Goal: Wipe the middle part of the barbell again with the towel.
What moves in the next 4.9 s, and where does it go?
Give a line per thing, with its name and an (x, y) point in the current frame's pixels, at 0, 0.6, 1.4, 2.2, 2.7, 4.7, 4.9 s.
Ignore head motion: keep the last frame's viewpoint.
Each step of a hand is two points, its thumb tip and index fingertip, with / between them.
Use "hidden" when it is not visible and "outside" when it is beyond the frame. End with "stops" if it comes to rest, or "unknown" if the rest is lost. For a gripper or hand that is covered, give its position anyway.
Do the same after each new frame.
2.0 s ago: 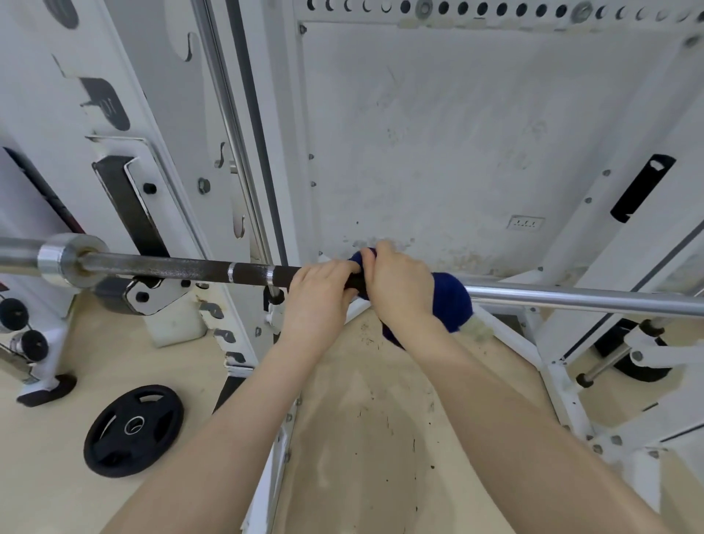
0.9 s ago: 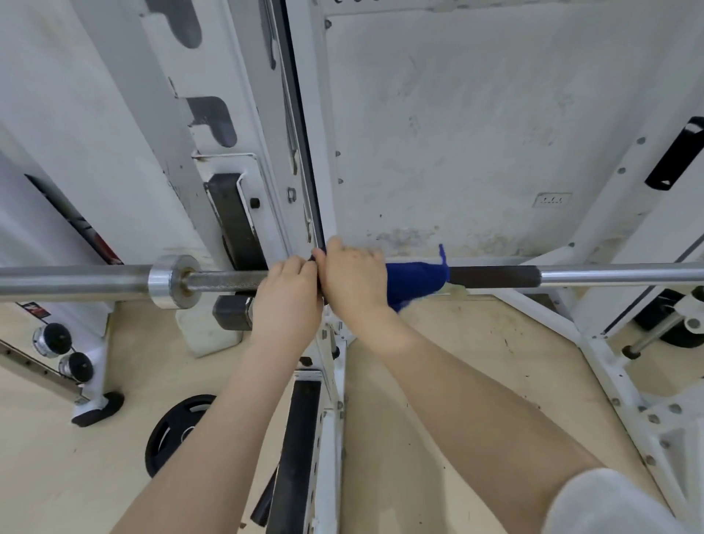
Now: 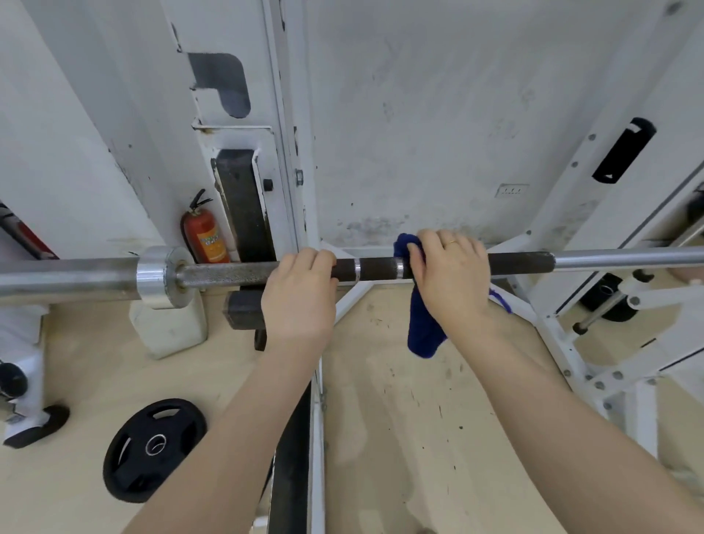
blue towel: (424, 314) (439, 249) (519, 307) (449, 273) (450, 297) (584, 312) (670, 343)
left hand: (325, 287)/(323, 271) (408, 288)/(408, 253) (415, 284)/(409, 258) (326, 247)/(337, 220) (348, 270)/(359, 256) (537, 276)/(531, 247) (671, 288)/(665, 260)
right hand: (419, 239)/(427, 249) (455, 240)/(461, 260) (519, 224)/(523, 230) (366, 242)/(373, 255) (439, 241)/(445, 246) (621, 290)/(630, 289) outside

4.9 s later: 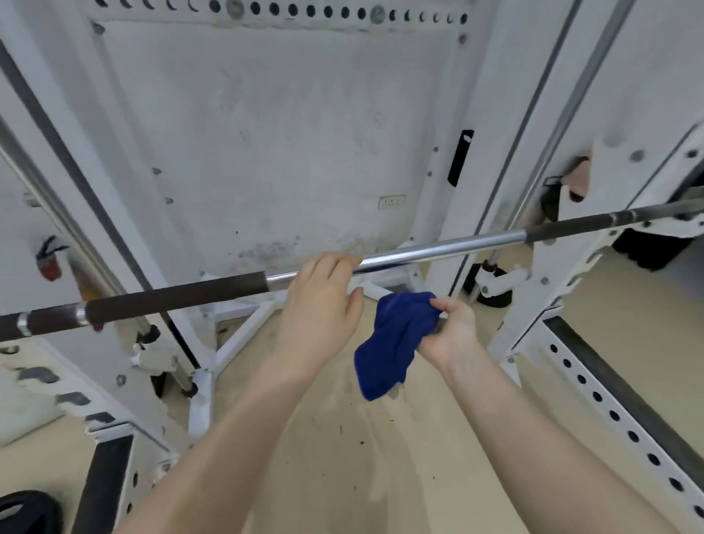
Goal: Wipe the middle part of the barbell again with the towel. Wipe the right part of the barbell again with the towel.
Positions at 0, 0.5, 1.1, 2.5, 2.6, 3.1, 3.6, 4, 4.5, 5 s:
blue towel: (394, 339) (566, 265) (532, 252) (603, 254) (598, 253) (577, 261) (542, 267) (536, 261) (563, 261) (597, 262)
left hand: (351, 291)/(354, 264) (511, 252)/(518, 226) (523, 232)/(510, 231) (540, 244)/(536, 233) (540, 243)/(535, 231) (552, 231)/(541, 214) (513, 243)/(512, 234) (508, 246)/(513, 238) (533, 233)/(525, 224) (530, 242)/(527, 234)
right hand: (427, 304)/(418, 300) (585, 239)/(584, 224) (560, 216)/(544, 214) (597, 209)/(589, 216) (613, 205)/(606, 211) (586, 204)/(580, 210) (557, 213)/(556, 217) (543, 236)/(546, 230) (578, 213)/(576, 215) (611, 217)/(613, 213)

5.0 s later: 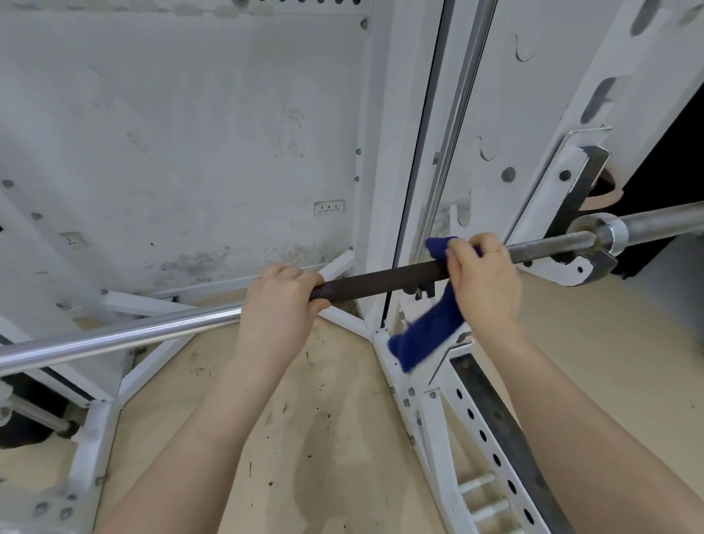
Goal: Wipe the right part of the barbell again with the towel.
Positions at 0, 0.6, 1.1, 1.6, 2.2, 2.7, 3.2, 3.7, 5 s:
blue towel: (435, 320) (478, 312) (392, 319) (379, 310) (332, 332) (392, 319) (433, 309) (456, 307) (353, 377)
left hand: (319, 303)/(316, 292) (320, 309)/(314, 292) (265, 297)/(256, 269) (263, 302)/(266, 283) (286, 303)/(285, 274) (326, 304)/(323, 277) (355, 308)/(357, 286) (351, 303)/(354, 285) (309, 297)/(318, 282)
right hand: (452, 261)/(456, 255) (412, 246)/(418, 258) (303, 257)/(312, 279) (293, 263)/(303, 269) (324, 258)/(324, 273) (401, 236)/(405, 248) (441, 225)/(445, 246) (468, 217)/(466, 239) (355, 318)/(362, 333)

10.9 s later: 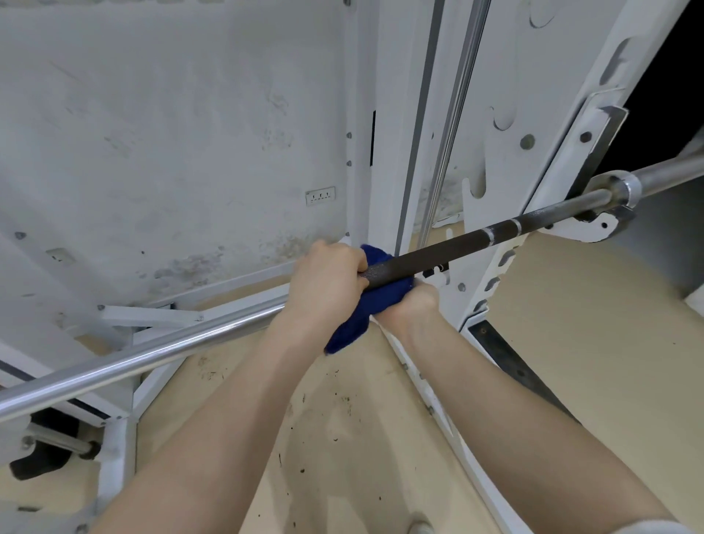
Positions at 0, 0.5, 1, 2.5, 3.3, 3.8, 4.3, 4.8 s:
blue towel: hidden hidden (397, 310) (434, 287) (469, 227) (491, 264) (449, 233) (371, 322)
left hand: (360, 270)/(362, 270) (361, 273)/(368, 268) (358, 274)/(366, 270) (402, 262)/(400, 238) (438, 252)/(436, 233) (438, 256)/(434, 235) (370, 268)/(373, 238) (310, 289)/(322, 277)

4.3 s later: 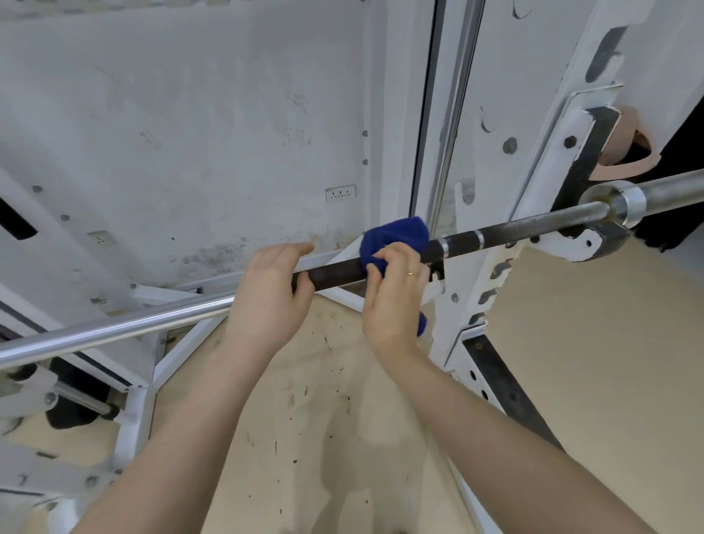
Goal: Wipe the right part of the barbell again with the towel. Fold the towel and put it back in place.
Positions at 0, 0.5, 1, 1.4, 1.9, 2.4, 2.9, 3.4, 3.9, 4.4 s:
blue towel: (394, 242) (300, 327) (344, 315) (394, 302) (422, 272) (299, 402) (116, 487) outside hidden hidden
left hand: (296, 273)/(307, 243) (234, 289)/(256, 278) (262, 275)/(269, 272) (311, 279)/(311, 264) (386, 267)/(378, 230) (315, 310)/(302, 323) (106, 411)/(136, 423) outside unknown
right hand: (375, 261)/(378, 253) (263, 250)/(278, 263) (321, 229)/(331, 244) (347, 231)/(361, 248) (418, 197)/(416, 222) (278, 293)/(289, 282) (178, 406)/(149, 387) outside unknown

